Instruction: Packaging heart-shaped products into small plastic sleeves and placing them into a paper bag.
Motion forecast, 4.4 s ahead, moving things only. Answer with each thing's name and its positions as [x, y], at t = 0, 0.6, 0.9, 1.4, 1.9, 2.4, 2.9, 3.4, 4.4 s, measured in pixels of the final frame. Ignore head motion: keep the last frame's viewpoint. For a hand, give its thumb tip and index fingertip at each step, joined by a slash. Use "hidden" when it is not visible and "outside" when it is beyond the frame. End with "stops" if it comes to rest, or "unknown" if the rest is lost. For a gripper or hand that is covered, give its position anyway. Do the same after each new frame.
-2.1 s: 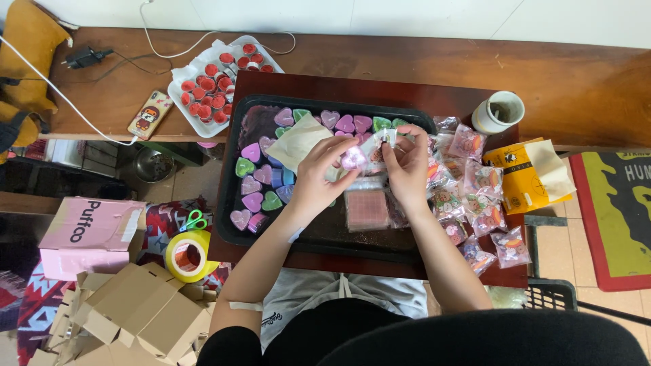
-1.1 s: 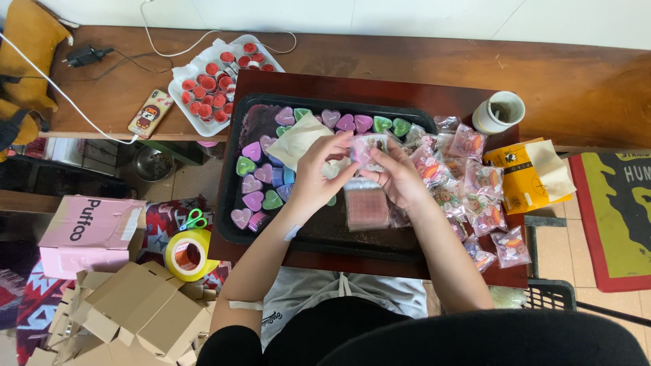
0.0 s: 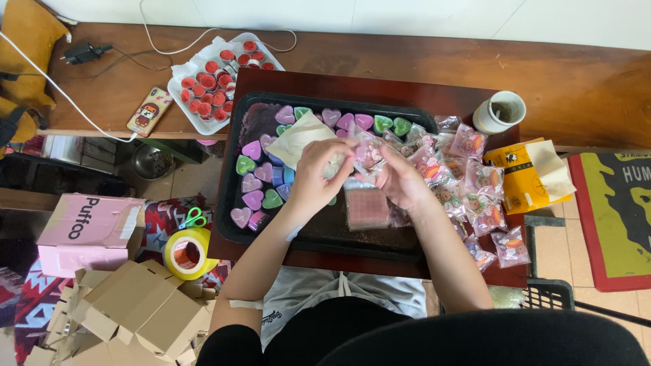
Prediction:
pink heart-shaped candle: [368, 153] [357, 161] [357, 161] [357, 161] [360, 159] [356, 160] [361, 158] hidden hidden
small printed plastic sleeve: [368, 149] [359, 159] [358, 158] [358, 159] [361, 156] [357, 158] [362, 155] [357, 140] [355, 141]
left hand: [352, 160]/[350, 154] [347, 157]/[349, 148] [352, 160]/[352, 143] [353, 161]/[351, 149] [349, 156]/[347, 150] [346, 154]/[343, 148] [351, 156]/[351, 147] [352, 161]/[352, 154] [348, 158]/[338, 166]
right hand: [384, 145]/[361, 144] [371, 155]/[370, 149] [374, 153]/[376, 150] [376, 152]/[374, 149] [379, 150]/[381, 146] [373, 152]/[374, 147] [377, 149]/[380, 146] stops

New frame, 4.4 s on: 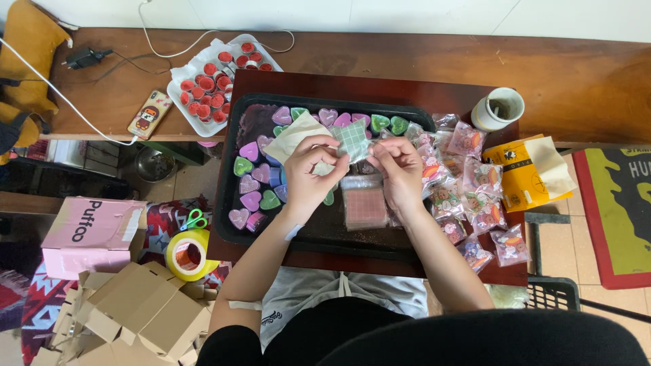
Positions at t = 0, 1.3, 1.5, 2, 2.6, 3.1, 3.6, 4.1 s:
small printed plastic sleeve: [352, 141] [344, 138] [343, 141] [364, 150] [403, 142] hidden hidden hidden
cream wiping tissue: [297, 140] [297, 140] [297, 140] [297, 140] [297, 140] [297, 140] [306, 149] [316, 153]
left hand: [345, 159]/[335, 166] [333, 148]/[328, 138] [332, 150]/[326, 143] [348, 154]/[341, 144] [352, 168]/[348, 152] [350, 174]/[347, 156] [327, 169]/[327, 160] [298, 159]/[293, 154]
right hand: [379, 149]/[381, 146] [370, 155]/[372, 131] [360, 160]/[365, 138] [378, 151]/[382, 139] [420, 140]/[424, 136] [385, 157]/[385, 147] [354, 223]/[353, 210] [332, 217]/[332, 204]

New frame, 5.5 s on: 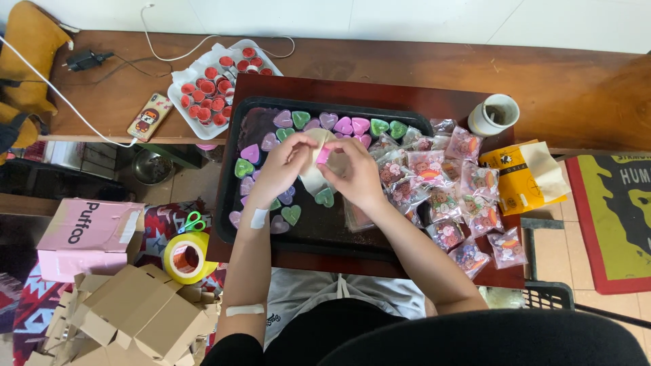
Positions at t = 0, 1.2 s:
left hand: [307, 150]/[313, 144] [310, 167]/[324, 153]

